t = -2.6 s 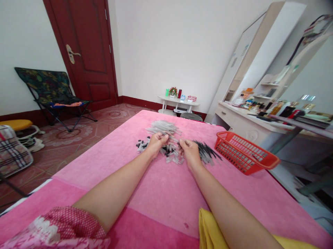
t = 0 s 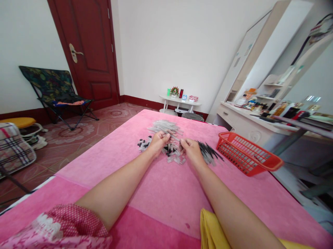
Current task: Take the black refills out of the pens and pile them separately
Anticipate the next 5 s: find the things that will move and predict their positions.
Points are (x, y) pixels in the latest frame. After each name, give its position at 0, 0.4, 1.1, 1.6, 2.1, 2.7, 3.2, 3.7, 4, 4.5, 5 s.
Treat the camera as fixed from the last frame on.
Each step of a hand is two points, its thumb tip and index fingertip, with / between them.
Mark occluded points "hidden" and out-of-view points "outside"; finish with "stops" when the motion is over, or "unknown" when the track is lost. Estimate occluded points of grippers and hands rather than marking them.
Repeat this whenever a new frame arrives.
translucent pen: (173, 138) (173, 138) (168, 132) (173, 139) (174, 140) (179, 142) (181, 144) (183, 145) (189, 141) (237, 136) hidden
clear pen cap: hidden hidden (178, 153) (189, 144) (191, 141) (188, 142) hidden hidden hidden hidden hidden
left hand: (173, 135)/(172, 134) (174, 135)/(173, 134) (171, 134)/(173, 130) (173, 140)/(177, 137) (174, 143)/(177, 140) (176, 144)/(176, 148) (176, 145)/(177, 145) (176, 146)/(179, 144) (179, 144)/(182, 139) (173, 143)/(176, 141) (169, 147)/(178, 146)
right hand: (181, 138)/(181, 146) (183, 137)/(182, 147) (180, 158)/(177, 153) (188, 144)/(189, 142) (191, 143)/(188, 138) (189, 142)/(186, 140) (189, 145)/(185, 145) (186, 147)/(183, 148) (193, 143)/(190, 142) (238, 138)/(239, 135) (193, 150)/(190, 148)

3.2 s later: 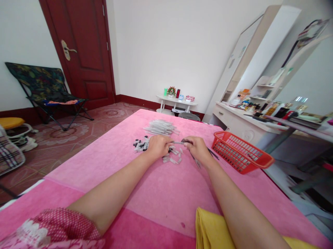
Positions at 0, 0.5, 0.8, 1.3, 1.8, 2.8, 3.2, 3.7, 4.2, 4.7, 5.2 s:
translucent pen: (177, 143) (179, 144) (185, 141) (231, 135) hidden hidden hidden hidden hidden hidden hidden
translucent pen: hidden hidden hidden hidden hidden hidden hidden (153, 134) (158, 133) (171, 141) (161, 126)
left hand: (172, 144)/(173, 145) (172, 145)/(175, 144) (175, 144)/(178, 138) (169, 143)/(172, 140) (165, 147)/(174, 145) (154, 133)/(155, 133) (153, 137)/(154, 135) (153, 135)/(156, 133) (159, 135)/(162, 133) (169, 142)/(174, 141) (164, 129)/(164, 128)
right hand: (185, 145)/(181, 145) (182, 147)/(179, 147) (189, 143)/(186, 141) (232, 137)/(233, 134) (189, 149)/(186, 148) (190, 152)/(193, 151) (190, 152)/(193, 152) (193, 148)/(191, 147) (189, 145)/(185, 143) (185, 142)/(183, 139) (170, 154)/(165, 152)

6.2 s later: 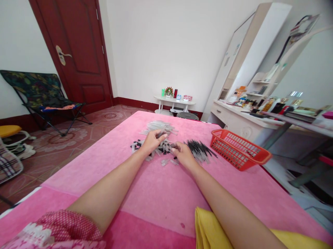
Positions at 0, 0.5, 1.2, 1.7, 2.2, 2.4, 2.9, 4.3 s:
translucent pen: (163, 134) (168, 142) (162, 137) (169, 143) (169, 140) (170, 140) stops
small black pen tip: (172, 148) (175, 145) (172, 147) (173, 145) (179, 141) (179, 140) (178, 141) hidden
left hand: (168, 136)/(168, 136) (172, 142)/(171, 144) (167, 137)/(165, 141) (174, 144)/(168, 148) (171, 140)/(169, 147) (171, 141)/(168, 148) stops
right hand: (172, 150)/(169, 149) (173, 146)/(173, 148) (172, 150)/(171, 150) (173, 146)/(171, 143) (180, 142)/(178, 140) (180, 140)/(180, 138) (179, 142)/(179, 139) (179, 140)/(180, 146)

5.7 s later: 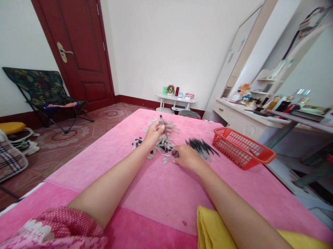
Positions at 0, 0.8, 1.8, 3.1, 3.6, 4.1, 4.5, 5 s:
translucent pen: (161, 122) (156, 128) (170, 135) hidden hidden hidden hidden hidden
clear pen cap: (174, 157) (180, 137) (181, 140) hidden hidden hidden hidden hidden
translucent pen: hidden hidden hidden hidden hidden (151, 132) (151, 118) (169, 130)
left hand: (167, 126)/(167, 125) (163, 125)/(162, 126) (170, 129)/(164, 129) (152, 134)/(154, 131) (152, 137)/(154, 135) (151, 134)/(153, 132) (157, 127)/(157, 127) (166, 132)/(168, 129)
right hand: (175, 160)/(174, 157) (181, 136)/(183, 135) (181, 141)/(181, 139) (206, 133)/(204, 132) (189, 143)/(185, 142) (189, 147)/(189, 148) (191, 150)/(191, 151) (192, 135)/(188, 133)

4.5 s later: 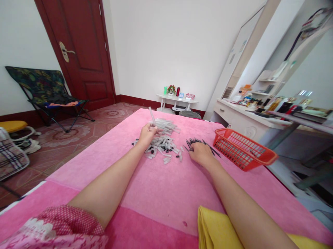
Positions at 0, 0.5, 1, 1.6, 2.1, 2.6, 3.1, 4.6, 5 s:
translucent pen: (152, 118) (171, 130) (170, 131) (177, 139) (159, 119) (162, 123) (169, 133) (177, 137) (177, 137)
black pen refill: hidden (188, 131) (195, 131) (189, 138) hidden hidden hidden hidden hidden
small black pen tip: hidden hidden hidden hidden (178, 157) (178, 156) (186, 138) stops
left hand: (158, 127)/(158, 126) (167, 132)/(169, 129) (164, 133)/(167, 131) (174, 140)/(178, 139) (160, 125)/(162, 124) (163, 127)/(165, 126) (167, 136)/(171, 135) (170, 139)/(175, 137) (171, 139)/(175, 136)
right hand: (192, 150)/(192, 151) (193, 135)/(189, 134) (201, 133)/(198, 131) (194, 138)/(189, 133) (186, 142)/(182, 141) (180, 155)/(178, 155) (186, 140)/(184, 138) (188, 138)/(185, 135) (188, 135)/(187, 142)

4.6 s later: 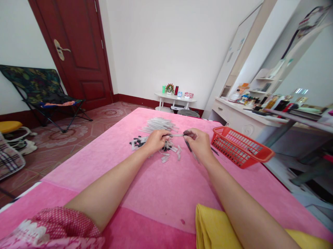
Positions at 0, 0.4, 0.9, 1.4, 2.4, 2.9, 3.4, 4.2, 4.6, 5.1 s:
translucent pen: (175, 136) (175, 136) (174, 135) (175, 136) (174, 135) (174, 136) (174, 136) (175, 137) (169, 128) (155, 121)
small black pen tip: (184, 136) (184, 137) (183, 135) (184, 136) (183, 135) (183, 136) (183, 136) (183, 136) (176, 123) (151, 114)
left hand: (168, 138)/(173, 136) (168, 137)/(173, 135) (168, 137)/(173, 135) (169, 137)/(173, 135) (168, 137)/(173, 135) (169, 137)/(174, 136) (169, 137)/(174, 136) (170, 140)/(174, 140) (168, 133)/(172, 131) (164, 126)/(163, 125)
right hand: (186, 137)/(183, 134) (186, 133)/(185, 141) (185, 135)/(186, 138) (185, 134)/(186, 141) (184, 134)/(185, 139) (184, 135)/(185, 140) (184, 135)/(186, 142) (186, 132)/(187, 142) (189, 132)/(189, 140) (188, 146)/(187, 146)

